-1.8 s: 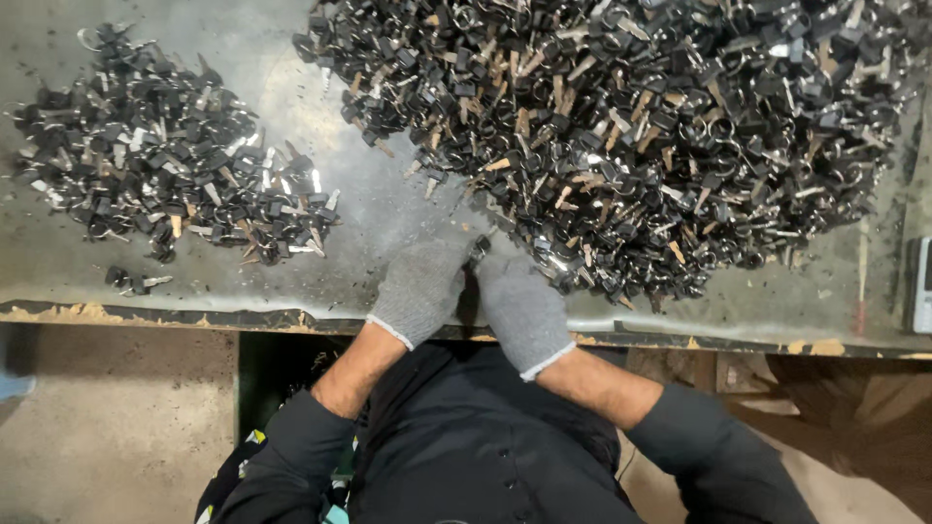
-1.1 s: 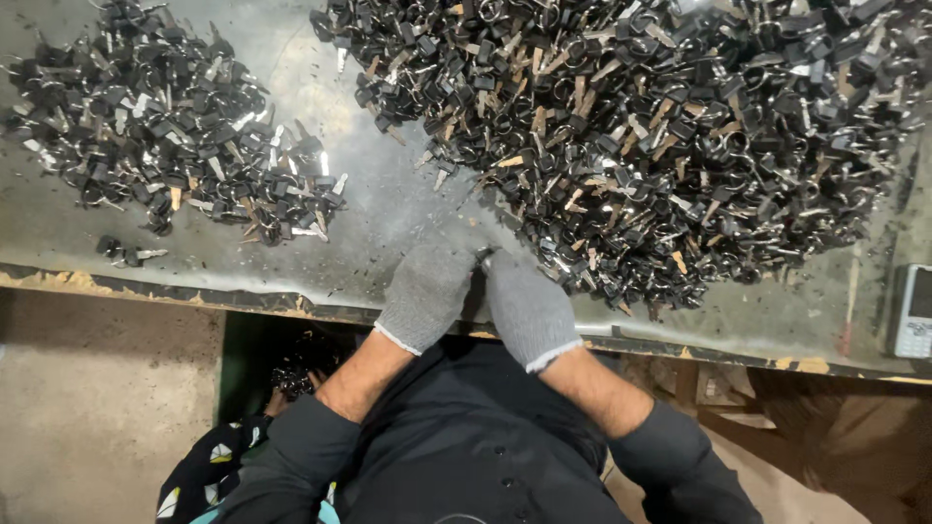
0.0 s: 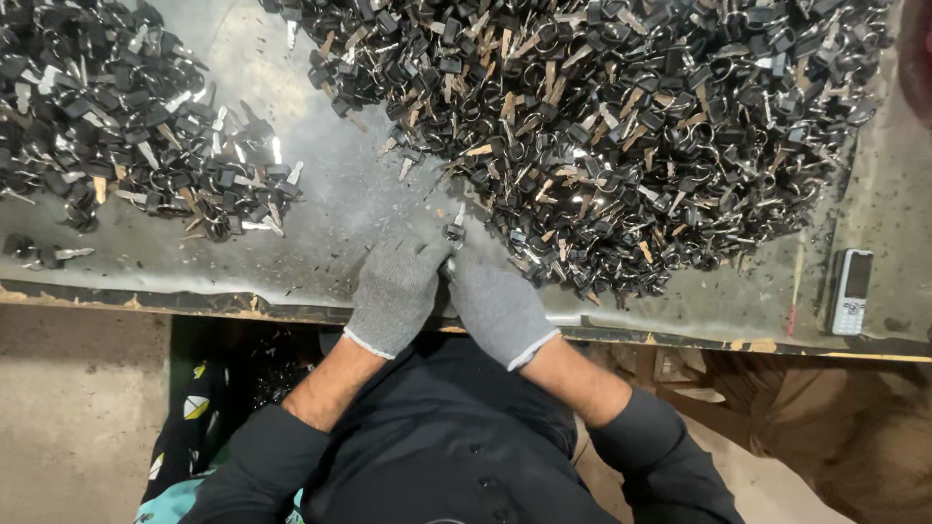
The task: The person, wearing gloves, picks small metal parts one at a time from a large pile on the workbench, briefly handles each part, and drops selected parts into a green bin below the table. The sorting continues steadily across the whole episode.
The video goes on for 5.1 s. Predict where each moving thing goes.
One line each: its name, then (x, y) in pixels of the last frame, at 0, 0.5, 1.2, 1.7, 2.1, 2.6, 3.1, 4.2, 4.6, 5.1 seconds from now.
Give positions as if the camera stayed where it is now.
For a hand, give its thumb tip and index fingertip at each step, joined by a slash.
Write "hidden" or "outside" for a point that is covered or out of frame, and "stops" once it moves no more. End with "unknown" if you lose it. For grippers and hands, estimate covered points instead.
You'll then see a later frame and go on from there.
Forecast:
black-headed keys on a ring: (454, 236) (451, 258) (457, 248) (454, 254) (375, 212) hidden hidden hidden hidden hidden
black-headed keys on a ring: (409, 156) (409, 156) (409, 156) (409, 156) (409, 156) (465, 241) (453, 234) (453, 231) (452, 258) (450, 256)
left hand: (429, 266)/(443, 249) (433, 271)/(422, 268) (461, 257)/(471, 235) (431, 269)/(430, 256) (389, 246)/(387, 254) (451, 261)/(461, 235) (430, 261)/(435, 242) (428, 264)/(442, 239) (433, 269)/(424, 266) (446, 270)/(441, 249)
right hand: (453, 281)/(464, 253) (468, 284)/(482, 261) (465, 288)/(475, 276) (472, 280)/(479, 258) (458, 279)/(461, 225) (481, 281)/(474, 242) (459, 266)/(476, 228) (451, 276)/(455, 255) (467, 291)/(475, 272) (473, 306)/(480, 281)

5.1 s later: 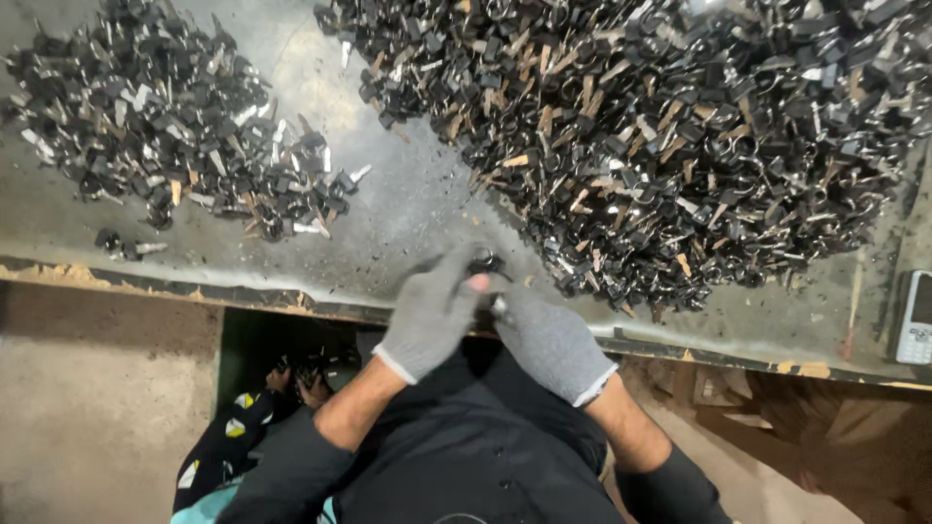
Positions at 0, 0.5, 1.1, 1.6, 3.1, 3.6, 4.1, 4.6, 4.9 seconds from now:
black-headed keys on a ring: (485, 263) (482, 252) (485, 245) (487, 247) (485, 266) (487, 263) (480, 248) (487, 256) hidden
left hand: (481, 277)/(476, 256) (478, 271)/(476, 248) (466, 269)/(473, 247) (469, 269)/(476, 242) (470, 280)/(461, 277) (473, 281)/(461, 274) (460, 279)/(459, 266) (464, 282)/(469, 252) (438, 183)/(439, 163)
right hand: (506, 314)/(513, 290) (501, 301)/(519, 253) (506, 277)/(511, 233) (500, 273)/(515, 262) (503, 293)/(509, 274) (494, 288)/(512, 275) (501, 290)/(505, 266) (486, 280)/(502, 258) (481, 287)/(498, 246)

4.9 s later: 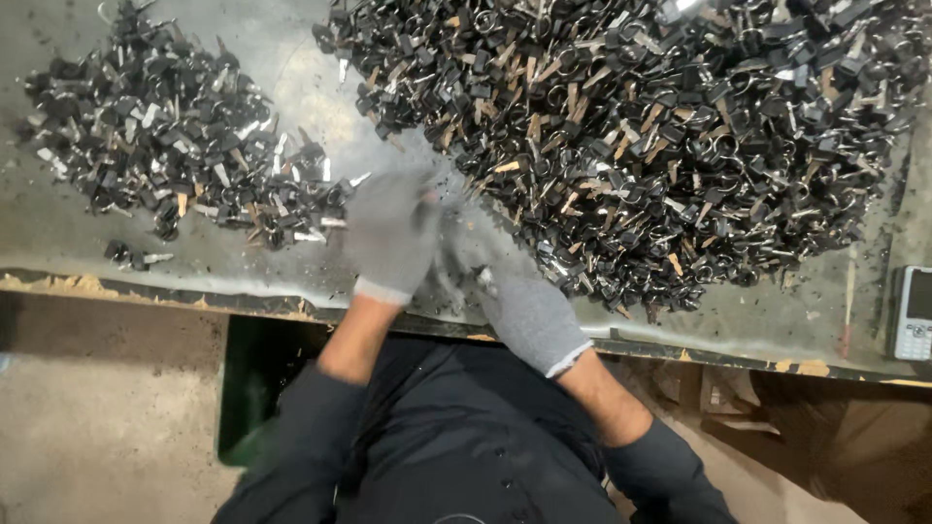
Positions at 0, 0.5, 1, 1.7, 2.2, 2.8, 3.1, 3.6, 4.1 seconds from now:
black-headed keys on a ring: hidden (484, 276) (480, 282) (476, 260) (472, 254) (479, 255) (481, 259) (477, 272) (471, 255)
left hand: (431, 189)/(432, 171) (468, 268)/(485, 246) (469, 273)/(490, 262) (462, 275)/(468, 240) (461, 275)/(455, 264) (460, 287)/(454, 290) (464, 287)/(453, 287) (471, 302)/(453, 299) (464, 271)/(464, 242)
right hand: (477, 291)/(493, 250) (489, 315)/(501, 275) (470, 337)/(482, 321) (492, 284)/(503, 261) (492, 270)/(504, 255) (497, 290)/(505, 282) (490, 285)/(502, 227) (484, 301)/(497, 274) (503, 285)/(528, 264)

